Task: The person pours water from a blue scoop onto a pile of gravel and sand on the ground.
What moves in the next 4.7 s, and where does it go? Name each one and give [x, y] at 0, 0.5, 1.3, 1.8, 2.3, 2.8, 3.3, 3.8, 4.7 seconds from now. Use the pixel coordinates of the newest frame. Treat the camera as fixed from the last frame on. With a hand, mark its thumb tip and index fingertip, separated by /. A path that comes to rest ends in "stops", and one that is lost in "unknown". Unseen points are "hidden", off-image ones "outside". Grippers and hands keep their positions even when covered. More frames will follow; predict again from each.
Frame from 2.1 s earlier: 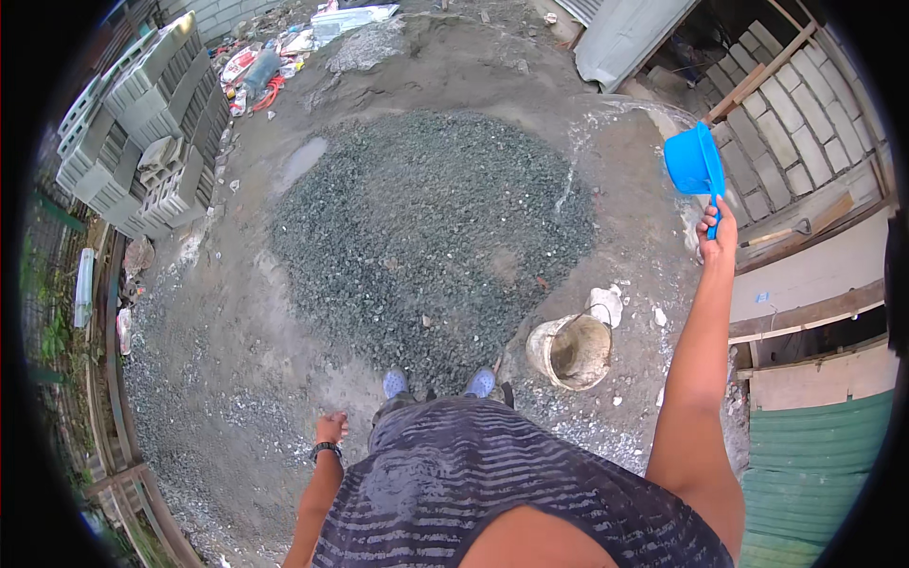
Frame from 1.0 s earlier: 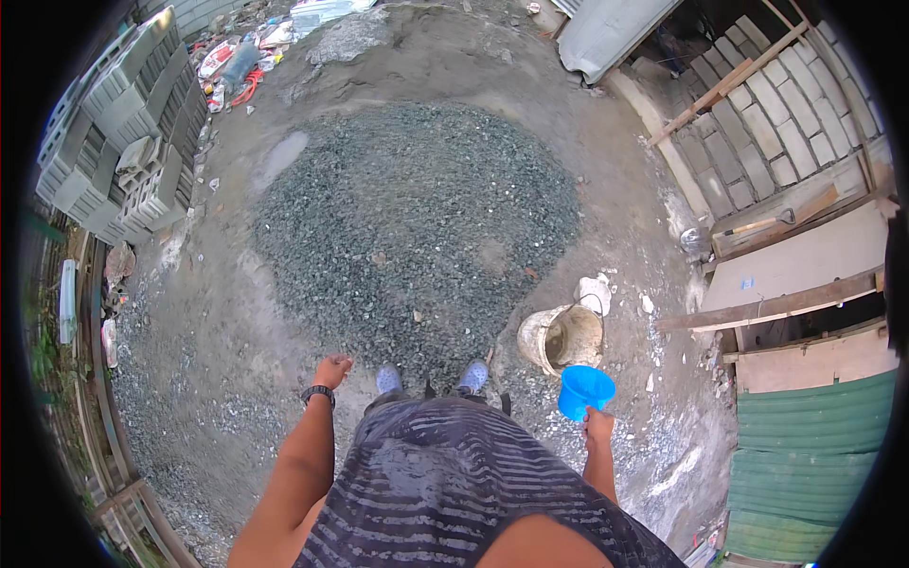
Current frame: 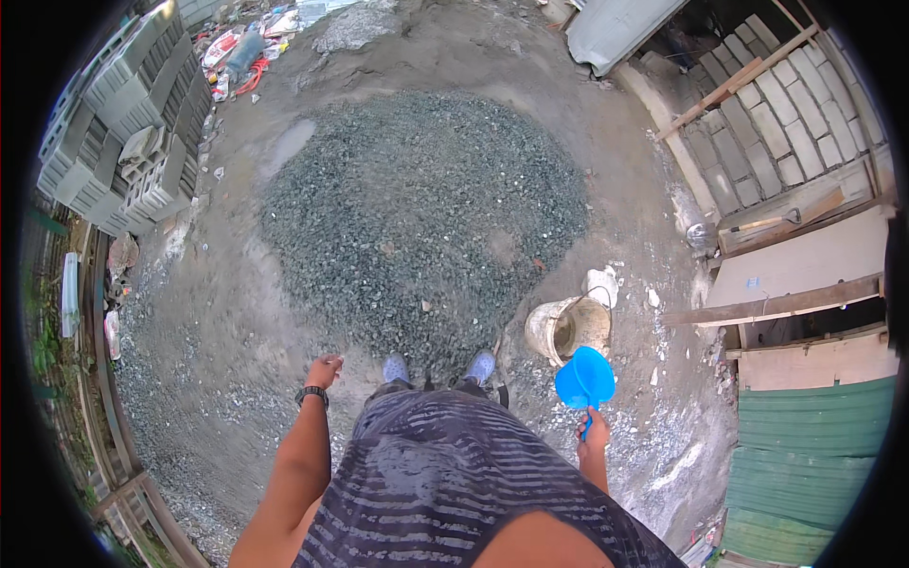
blue plastic scoop: [585, 382] [571, 373] [592, 315] [584, 401] [482, 277] [484, 321] [466, 258] [505, 325] [564, 262]
left hand: [341, 360]/[339, 362] [345, 366]/[344, 368] [346, 395]/[344, 397] [341, 333]/[340, 335] [337, 403]/[335, 406] [337, 380]/[337, 380] [332, 399]/[331, 402] [333, 378]/[333, 379] [340, 407]/[337, 409]
right hand: [593, 408]/[589, 412] [572, 387]/[571, 393] [608, 347]/[605, 349] [577, 412]/[576, 413] [520, 330]/[516, 324] [496, 359]/[497, 347] [491, 302]/[488, 293] [512, 362]/[515, 351] [557, 308]/[564, 298]

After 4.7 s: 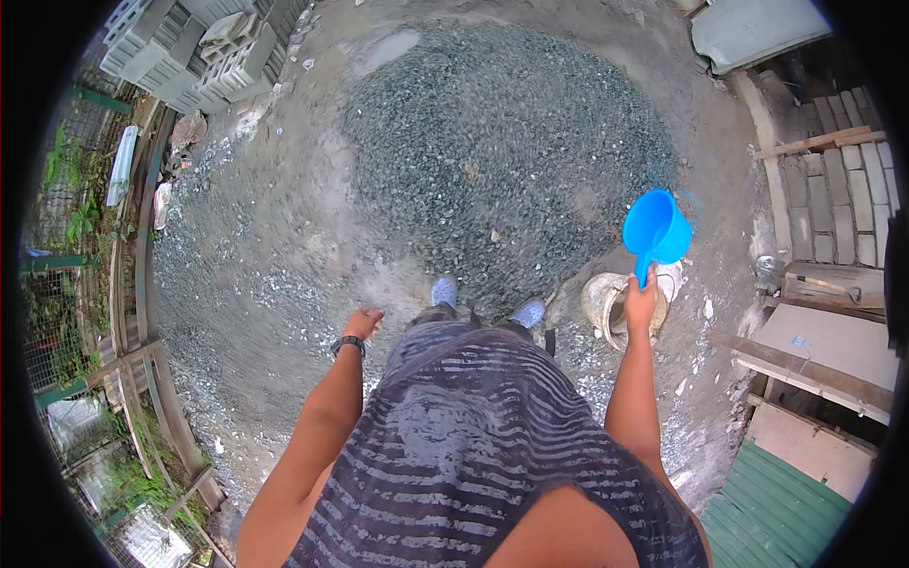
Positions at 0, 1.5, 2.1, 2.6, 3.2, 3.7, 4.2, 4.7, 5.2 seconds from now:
blue plastic scoop: [655, 231] [617, 299] [654, 322] [560, 208] [546, 81] [496, 186] [514, 29] [522, 236] [488, 142]
left hand: [383, 312]/[379, 313] [530, 307]/[521, 295] [472, 319]/[463, 311] [365, 305]/[364, 304] [361, 317]/[362, 320] [357, 304]/[358, 303] [356, 318]/[357, 321] [359, 298]/[360, 300] [360, 304]/[360, 304]
right hand: [635, 275]/[643, 267] [616, 307]/[611, 313] [664, 353]/[657, 364] [595, 232]/[594, 243] [595, 128]/[601, 146] [532, 190]/[536, 199] [565, 65]/[569, 77] [550, 248]/[556, 255] [528, 188]/[532, 191]

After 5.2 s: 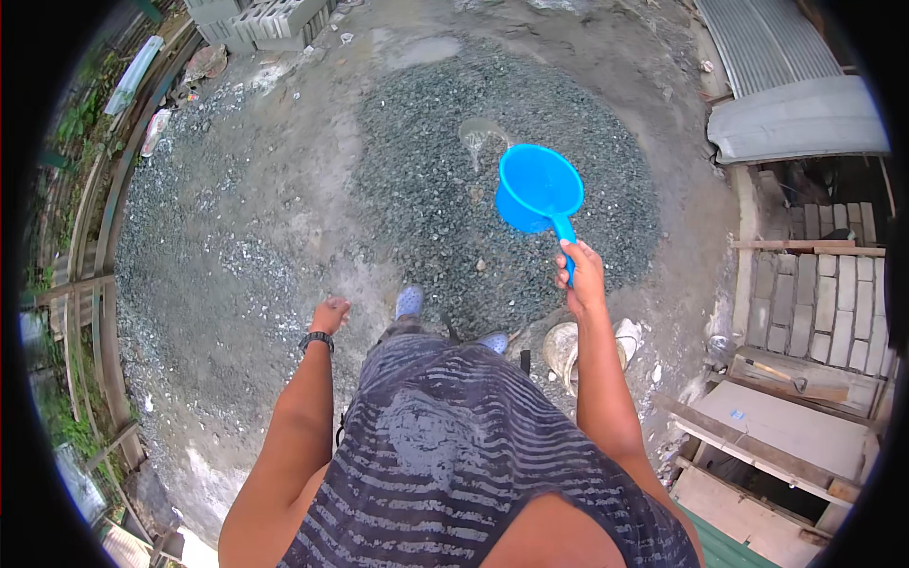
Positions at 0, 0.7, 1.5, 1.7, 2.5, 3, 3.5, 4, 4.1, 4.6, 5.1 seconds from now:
blue plastic scoop: [540, 192] [541, 294] [562, 287] [557, 272] [586, 332] [654, 345] [553, 341] [730, 336] [767, 373] [667, 391] [596, 370]
left hand: [348, 302]/[347, 302] [349, 300]/[347, 302] [352, 298]/[349, 299] [347, 300]/[345, 302] [360, 265]/[358, 266] [349, 281]/[347, 283] [364, 260]/[360, 262] [349, 280]/[347, 279] [349, 290]/[348, 288] [384, 284]/[380, 286] [439, 298]/[429, 290]
right hand: [563, 245]/[564, 248] [546, 328]/[546, 329] [567, 322]/[567, 323] [567, 311]/[568, 312] [571, 363]/[572, 361] [634, 372]/[633, 368] [539, 363]/[537, 362] [688, 351]/[699, 350] [738, 370]/[750, 372] [646, 407]/[644, 409] [589, 378]/[584, 382]

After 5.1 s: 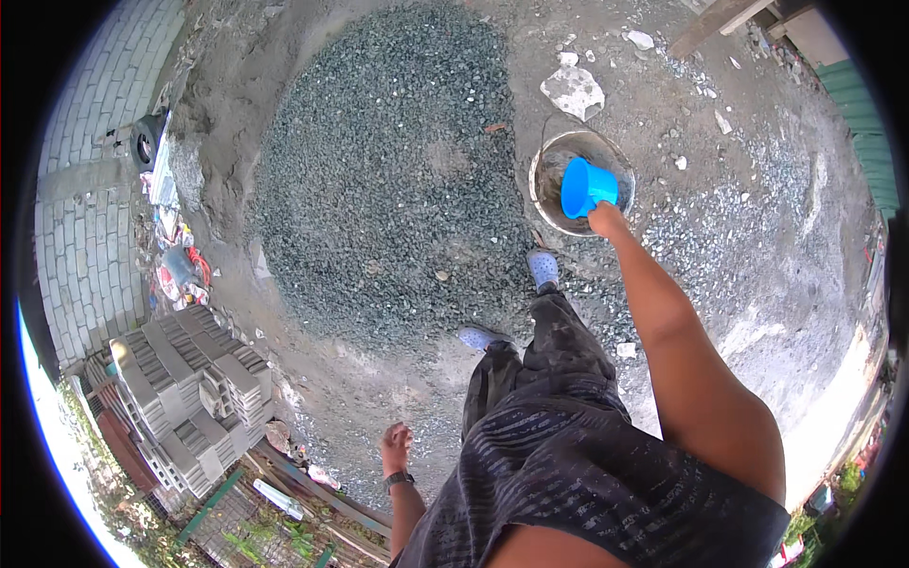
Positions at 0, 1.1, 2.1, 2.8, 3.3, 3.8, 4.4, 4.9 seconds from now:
blue plastic scoop: [588, 189] [582, 177] [502, 157] [585, 267] [532, 145] [569, 86] [481, 105] [493, 80]
left hand: [404, 429]/[403, 425] [421, 403]/[413, 396] [419, 435]/[423, 432] [421, 429]/[425, 425] [426, 400]/[428, 394] [478, 417]/[481, 414] [450, 408]/[451, 402] [503, 423]/[502, 420]
right hand: [593, 210]/[601, 212] [626, 200]/[623, 219] [561, 158]/[567, 171] [649, 301]/[652, 305] [567, 148]/[571, 156] [636, 149]/[631, 153] [501, 96]/[505, 103] [561, 112]/[559, 119]

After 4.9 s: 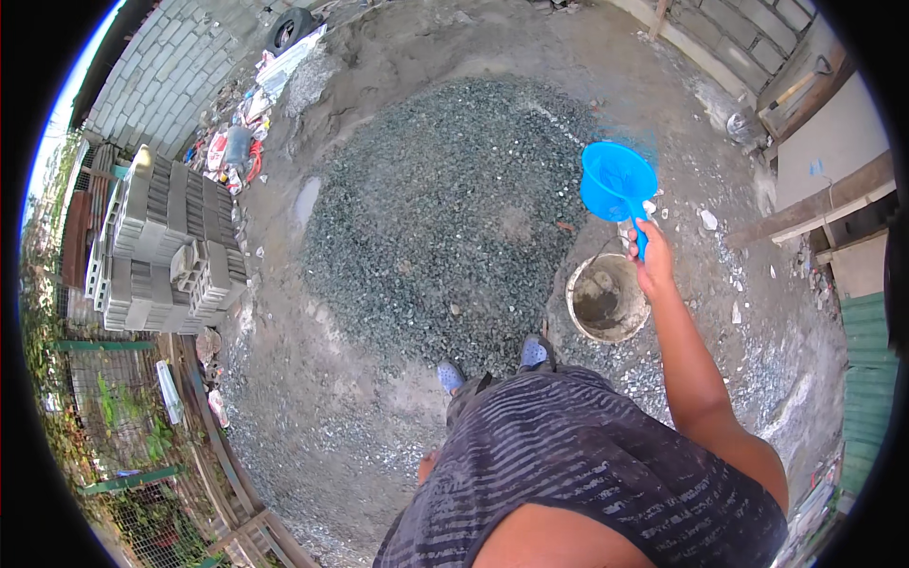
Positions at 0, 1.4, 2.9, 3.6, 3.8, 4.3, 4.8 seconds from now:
blue plastic scoop: [618, 185] [556, 294] [371, 304] [368, 315] [321, 281] [388, 320] [373, 295]
left hand: [438, 444]/[436, 443] [429, 417]/[431, 418] [370, 435]/[375, 436] [353, 412]/[358, 411] [361, 421]/[366, 421] [365, 425]/[371, 429] [357, 416]/[363, 417]
right hand: [642, 225]/[638, 228] [583, 306]/[582, 304] [402, 337]/[405, 320] [389, 335]/[391, 329] [347, 303]/[350, 296] [415, 341]/[417, 334] [392, 328]/[395, 311]

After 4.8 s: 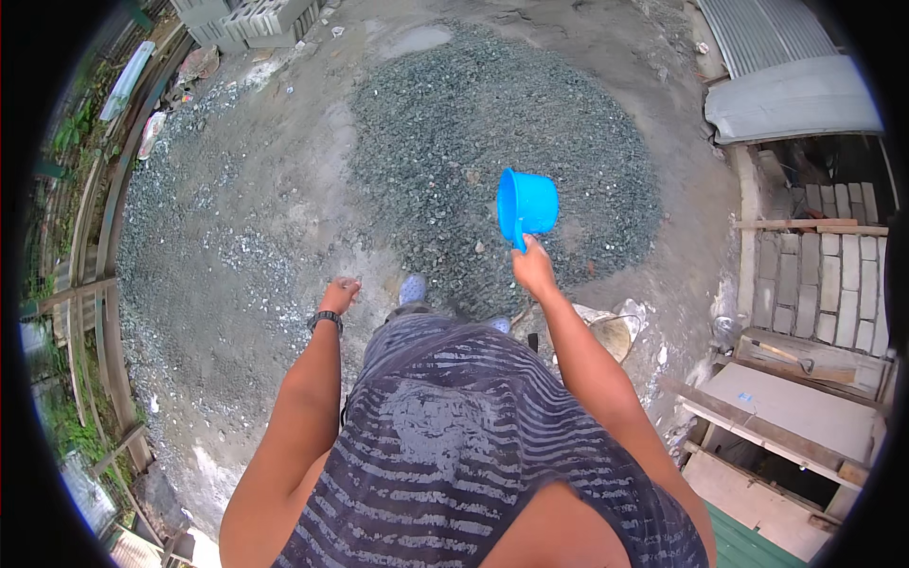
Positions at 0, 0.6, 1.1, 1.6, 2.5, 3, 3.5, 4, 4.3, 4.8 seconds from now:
blue plastic scoop: [525, 206] [690, 154] [624, 386] [620, 360] [574, 334] [604, 348] [567, 364] [368, 237] [269, 208] [200, 131]
left hand: [359, 283]/[358, 286] [344, 321]/[342, 323] [373, 258]/[366, 259] [456, 291]/[446, 279] [497, 330]/[488, 320] [463, 346]/[453, 333] [274, 390]/[278, 392] [260, 414]/[264, 411] [262, 427]/[267, 426] [142, 342]/[150, 343]
right hand: [520, 249]/[527, 235] [628, 206]/[645, 198] [603, 405]/[596, 406] [609, 375]/[604, 377] [567, 339]/[563, 342] [610, 370]/[598, 378] [577, 382]/[562, 389] [394, 259]/[392, 279] [288, 220]/[295, 239] [210, 141]/[214, 161]

